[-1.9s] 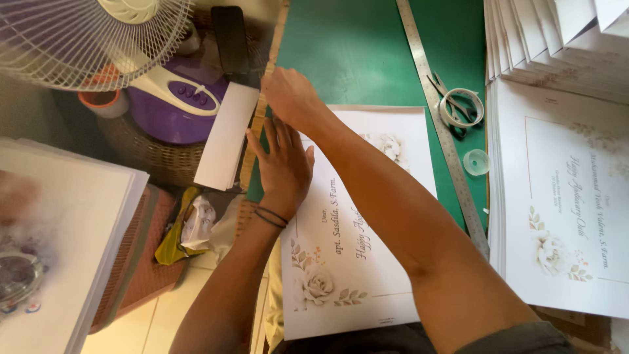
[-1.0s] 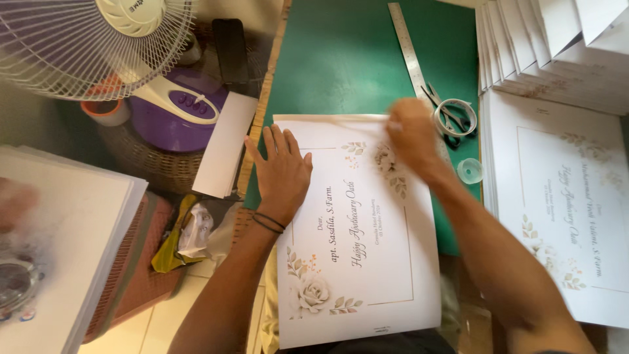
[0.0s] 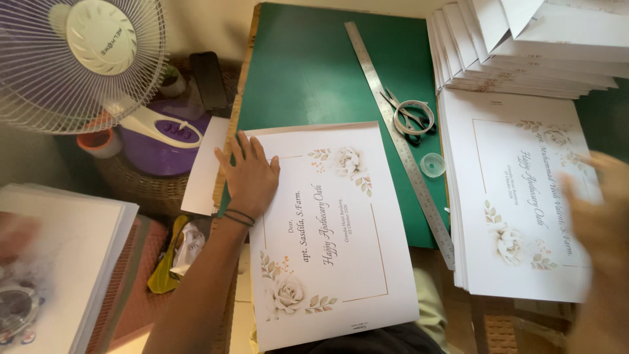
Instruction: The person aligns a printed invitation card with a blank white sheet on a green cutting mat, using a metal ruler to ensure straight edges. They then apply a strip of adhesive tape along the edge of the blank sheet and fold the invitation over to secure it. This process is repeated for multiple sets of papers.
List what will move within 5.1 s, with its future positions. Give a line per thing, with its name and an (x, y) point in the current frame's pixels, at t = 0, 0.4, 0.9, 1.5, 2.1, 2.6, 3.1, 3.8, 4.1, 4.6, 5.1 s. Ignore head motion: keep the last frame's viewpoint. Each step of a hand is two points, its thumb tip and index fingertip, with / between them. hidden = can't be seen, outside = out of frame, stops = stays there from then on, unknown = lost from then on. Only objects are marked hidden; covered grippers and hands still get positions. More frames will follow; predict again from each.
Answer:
floral invitation sheet addressed to Sasdila: (324, 232) (327, 229) (329, 225) (329, 228) (326, 235) (326, 223) (313, 161) (308, 156) (308, 157) (302, 151) (301, 149)
long metal ruler: (401, 146) (401, 146) (401, 146) (401, 146) (401, 146) (399, 121) (381, 121) (345, 89) (345, 86) (349, 89) (357, 94)
left hand: (274, 158)/(251, 138) (274, 152)/(257, 142) (279, 152)/(276, 133) (276, 160)/(251, 140) (275, 157)/(246, 130) (341, 311)/(361, 275) (323, 259)/(324, 202) (315, 96)/(301, 68) (313, 96)/(298, 68) stops
right hand: (565, 177)/(589, 161) (297, 136)/(302, 120) (323, 139)/(327, 137) (311, 171)/(313, 128) (320, 169)/(318, 128) (415, 218)/(422, 176) (416, 238)/(400, 200) (342, 232)/(347, 203) (345, 230)/(348, 201) (341, 230)/(355, 191) (341, 230)/(352, 194)

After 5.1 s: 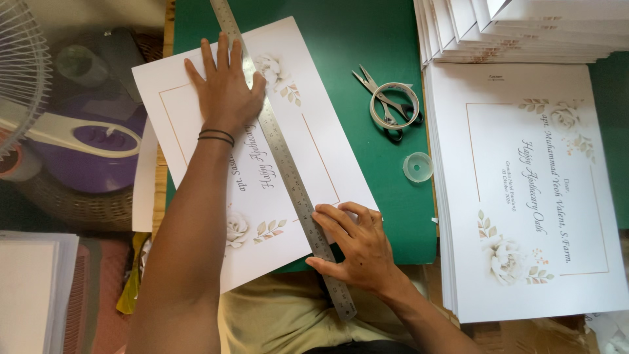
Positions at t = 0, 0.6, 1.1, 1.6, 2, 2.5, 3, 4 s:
floral invitation sheet addressed to Sasdila: (258, 150) (262, 149) (261, 156) (253, 156) (246, 161) (265, 149) (240, 162) (236, 169)
long metal ruler: (279, 148) (283, 154) (283, 154) (288, 152) (277, 158) (326, 170) (273, 152) (266, 159)
small round clear plastic cap: (418, 167) (418, 167) (418, 167) (418, 167) (418, 167) (418, 167) (418, 167) (311, 166)
left hand: (260, 78)/(235, 42) (289, 159)/(257, 76) (289, 164)/(255, 78) (292, 161)/(260, 70) (293, 159)/(257, 75) (253, 126)/(228, 93) (226, 117)/(205, 81) (304, 210)/(263, 127)
right hand: (308, 262)/(318, 215) (316, 256)/(321, 215) (428, 181)/(367, 183) outside (328, 289)/(344, 223) (432, 271)/(392, 226) (331, 269)/(329, 221) (329, 189)/(307, 177)

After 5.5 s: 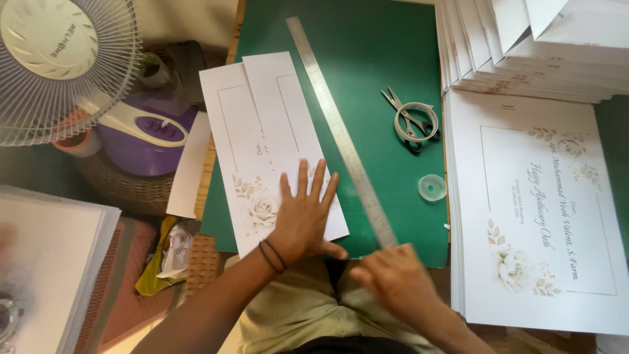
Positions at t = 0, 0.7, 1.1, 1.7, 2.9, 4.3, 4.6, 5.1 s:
floral invitation sheet addressed to Sasdila: (272, 155) (353, 215) (281, 191) (293, 173) stops
long metal ruler: (344, 143) (299, 38) (349, 132) (335, 135) (320, 148) stops
left hand: (342, 254)/(330, 177) (315, 119)/(311, 84) (272, 130)/(244, 91) (288, 100)/(261, 78) (307, 102)/(288, 70) (327, 179)/(308, 119) (328, 179)/(309, 119) (326, 178)/(308, 105)
right hand: (354, 277)/(364, 272) (399, 262)/(385, 233) (399, 264)/(401, 222) (368, 269)/(366, 224) (343, 262)/(359, 219) (411, 237)/(388, 220) (382, 226)/(390, 191) (298, 45)/(297, 45)

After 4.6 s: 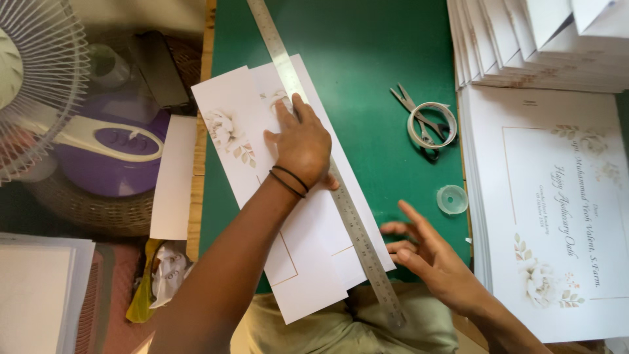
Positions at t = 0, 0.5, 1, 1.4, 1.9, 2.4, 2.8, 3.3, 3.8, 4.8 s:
floral invitation sheet addressed to Sasdila: (293, 187) (292, 188) (286, 190) (301, 182) (286, 182) (286, 184) (290, 185) (292, 185) (288, 186) (613, 237)
long metal ruler: (327, 165) (323, 162) (326, 171) (375, 191) (339, 168) (324, 171) (328, 171) (330, 173) (397, 209) (417, 207)
small round clear plastic cap: (452, 200) (452, 200) (452, 200) (452, 200) (452, 200) (401, 244) (310, 71) (358, 198) (445, 183) (445, 183)
left hand: (333, 195)/(306, 124) (329, 192)/(305, 107) (335, 194)/(299, 103) (341, 171)/(311, 105) (342, 181)/(322, 133) (337, 199)/(316, 132) (340, 206)/(304, 127) (342, 205)/(305, 126) (369, 235)/(343, 168) (354, 301)/(348, 254)
right hand: (398, 250)/(402, 204) (292, 38)/(287, 32) (377, 319)/(384, 256) (438, 292)/(429, 270) (378, 311)/(374, 253) (420, 267)/(397, 248) (309, 85)/(300, 79) (362, 209)/(364, 201) outside/(372, 334) (587, 327)/(577, 348)

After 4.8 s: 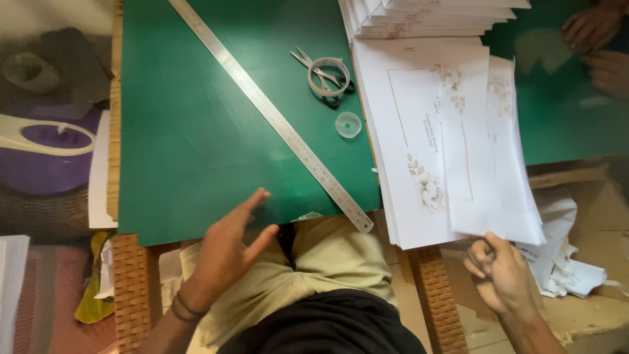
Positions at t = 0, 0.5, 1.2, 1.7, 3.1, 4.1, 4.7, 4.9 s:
floral invitation sheet addressed to Muhammad: (418, 143) (418, 143) (418, 143) (418, 143) (510, 180) (167, 249) (157, 227) (163, 227)
white adhesive tape roll: (328, 77) (328, 77) (328, 77) (328, 77) (328, 77) (274, 121) (326, 181) (325, 207)
left hand: (274, 229)/(261, 188) (264, 215)/(259, 184) (269, 217)/(260, 185) (273, 224)/(260, 186) (295, 223)/(295, 191) (37, 291)/(41, 289) (30, 251)/(10, 248) (25, 243)/outside
right hand: (490, 232)/(483, 250) (409, 250)/(392, 234) (417, 257)/(395, 236) (419, 257)/(399, 237) (487, 204)/(483, 182) (296, 155)/(291, 148) (342, 214)/(331, 204) (339, 242)/(327, 230)

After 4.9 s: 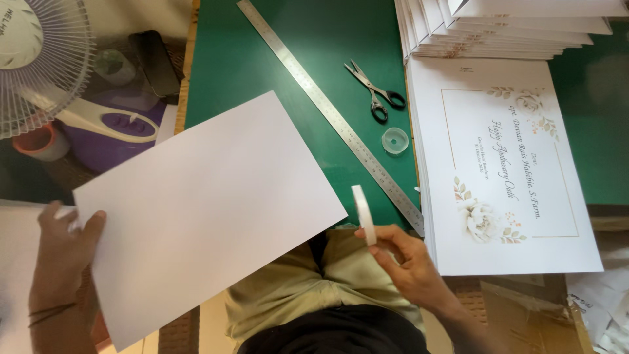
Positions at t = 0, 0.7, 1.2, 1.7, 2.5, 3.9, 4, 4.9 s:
floral invitation sheet addressed to Muhammad: (208, 216) (223, 209) (220, 200) (222, 200) (219, 202) (218, 208) (215, 206) (210, 212)
white adhesive tape roll: (364, 214) (360, 230) (369, 228) (372, 228) (373, 227) (356, 217) (352, 213) (340, 197)
black-handled scissors: (374, 90) (374, 90) (374, 90) (374, 90) (374, 90) (374, 90) (371, 84) (371, 161)
left hand: (100, 214)/(58, 208) (289, 110)/(287, 112) (273, 85)/(270, 86) (272, 86)/(270, 87) (271, 85)/(260, 79) (340, 209)/(344, 200) (341, 205)/(343, 197) (336, 189)/(332, 198)
right hand: (373, 250)/(362, 238) (360, 257)/(362, 230) (366, 236)/(362, 225) (366, 232)/(362, 226) (365, 234)/(360, 227) (373, 132)/(375, 114) (379, 107)/(387, 94) (397, 169)/(378, 154)

